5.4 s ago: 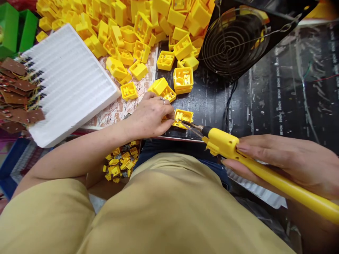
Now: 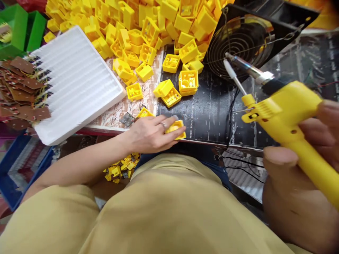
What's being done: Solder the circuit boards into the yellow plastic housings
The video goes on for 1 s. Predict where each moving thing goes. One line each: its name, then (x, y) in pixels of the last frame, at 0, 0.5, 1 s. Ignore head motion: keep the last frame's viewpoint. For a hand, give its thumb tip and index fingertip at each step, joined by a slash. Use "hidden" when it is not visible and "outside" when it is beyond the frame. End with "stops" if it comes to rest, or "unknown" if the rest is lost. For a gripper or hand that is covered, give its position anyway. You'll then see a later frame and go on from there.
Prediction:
yellow soldering gun: hidden (199, 46) (220, 82)
yellow plastic housing: (176, 130) (152, 122) hidden
yellow plastic housing: (188, 80) (187, 81) (200, 109)
left hand: (173, 140)/(181, 130) (158, 126)/(157, 112) unknown

